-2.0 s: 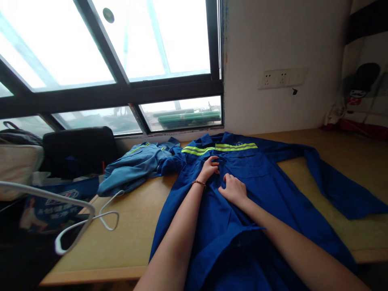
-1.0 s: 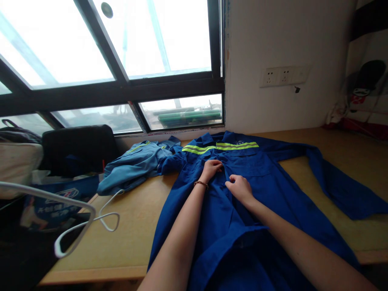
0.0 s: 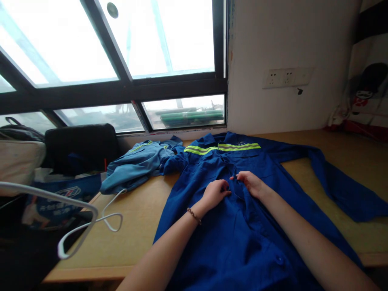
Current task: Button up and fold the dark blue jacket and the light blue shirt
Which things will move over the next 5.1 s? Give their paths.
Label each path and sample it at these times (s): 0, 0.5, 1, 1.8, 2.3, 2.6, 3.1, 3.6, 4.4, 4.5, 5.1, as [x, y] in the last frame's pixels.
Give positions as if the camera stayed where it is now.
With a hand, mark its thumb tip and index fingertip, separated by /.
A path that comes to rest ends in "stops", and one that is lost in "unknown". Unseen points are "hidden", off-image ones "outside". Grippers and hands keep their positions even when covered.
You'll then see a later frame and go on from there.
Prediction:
dark blue jacket with reflective stripes: [240, 202] [239, 202] [240, 202] [239, 202] [239, 202] [240, 200] [237, 185] [240, 183] [242, 185] stops
left hand: [230, 194]/[229, 188] [229, 185]/[225, 184] [230, 188]/[225, 185] [226, 183]/[219, 180] [229, 187]/[221, 181] [230, 184]/[224, 178] [223, 168]/[224, 163] [231, 176]/[232, 161] [239, 193]/[235, 169] [238, 193]/[236, 177] [236, 190]/[233, 191]

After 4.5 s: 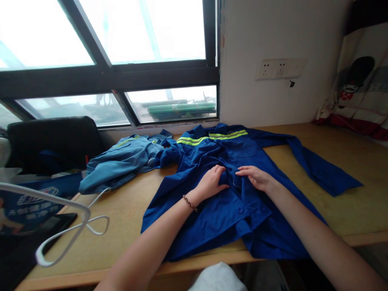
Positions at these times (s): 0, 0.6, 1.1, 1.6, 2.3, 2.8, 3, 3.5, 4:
left hand: [229, 187]/[228, 171] [227, 185]/[224, 185] [227, 185]/[225, 184] [227, 187]/[223, 185] [223, 186]/[218, 180] [221, 187]/[216, 180] [224, 188]/[219, 180] stops
right hand: [237, 175]/[238, 170] [237, 181]/[236, 175] [231, 182]/[232, 179] [231, 181]/[231, 177] [227, 190]/[226, 183] [225, 191]/[225, 182] [226, 183]/[226, 180] [226, 183]/[227, 182] [226, 180]/[234, 176]

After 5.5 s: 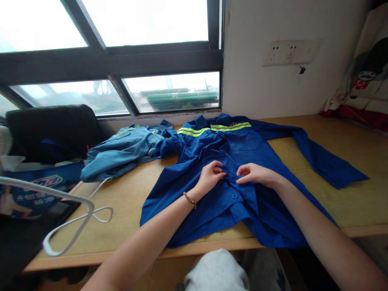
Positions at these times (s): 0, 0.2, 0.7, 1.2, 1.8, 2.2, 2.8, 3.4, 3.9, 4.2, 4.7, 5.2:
dark blue jacket with reflective stripes: [232, 175] [233, 167] stops
left hand: [228, 175]/[225, 168] [229, 169]/[227, 163] [226, 164]/[227, 158] [239, 184]/[239, 179] [238, 180]/[232, 181] [233, 170]/[228, 171] [230, 166]/[228, 167] [230, 167]/[229, 168] [234, 170]/[231, 172] [234, 167]/[229, 172] stops
right hand: [237, 182]/[238, 178] [238, 175]/[240, 170] [241, 166]/[239, 167] [244, 160]/[242, 161] [243, 161]/[241, 163] [239, 168]/[244, 176] [239, 165]/[240, 169] [241, 170]/[238, 166] [236, 169]/[235, 169] [233, 174]/[235, 175] [232, 173]/[232, 174] [234, 171]/[232, 172]

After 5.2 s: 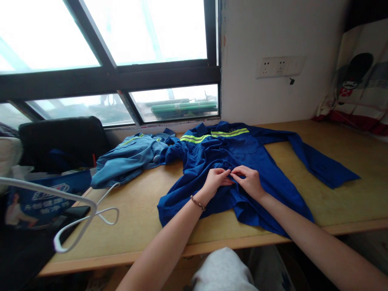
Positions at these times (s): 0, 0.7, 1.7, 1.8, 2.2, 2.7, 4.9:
dark blue jacket with reflective stripes: [233, 167] [232, 167] [231, 167] [231, 167] [232, 167] [234, 168] [242, 193]
left hand: [232, 171]/[230, 175] [227, 172]/[222, 171] [230, 176]/[223, 170] [230, 177]/[224, 170] [230, 180]/[227, 171] [230, 179]/[230, 170] [208, 164]/[201, 157]

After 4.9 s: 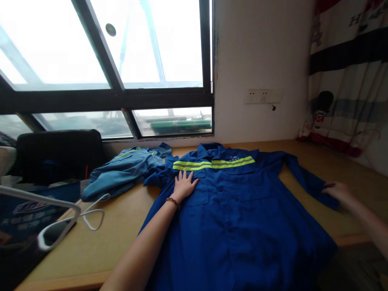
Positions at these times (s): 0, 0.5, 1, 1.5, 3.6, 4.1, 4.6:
dark blue jacket with reflective stripes: [229, 209] [228, 210] [227, 210] [224, 210] [220, 200] [220, 200] [214, 200]
left hand: [198, 179]/[193, 172] [198, 178]/[194, 171] [186, 166]/[189, 163] [194, 181]/[196, 174] [165, 166]/[160, 167] [135, 153]/[138, 154] [162, 149]/[166, 152]

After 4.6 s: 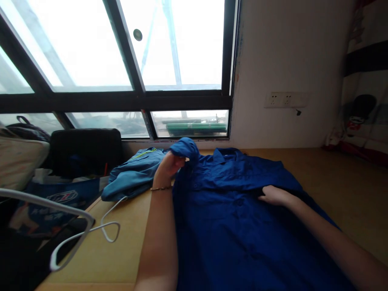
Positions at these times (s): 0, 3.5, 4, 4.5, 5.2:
right hand: [255, 183]/[256, 183] [288, 159]/[289, 158] unknown

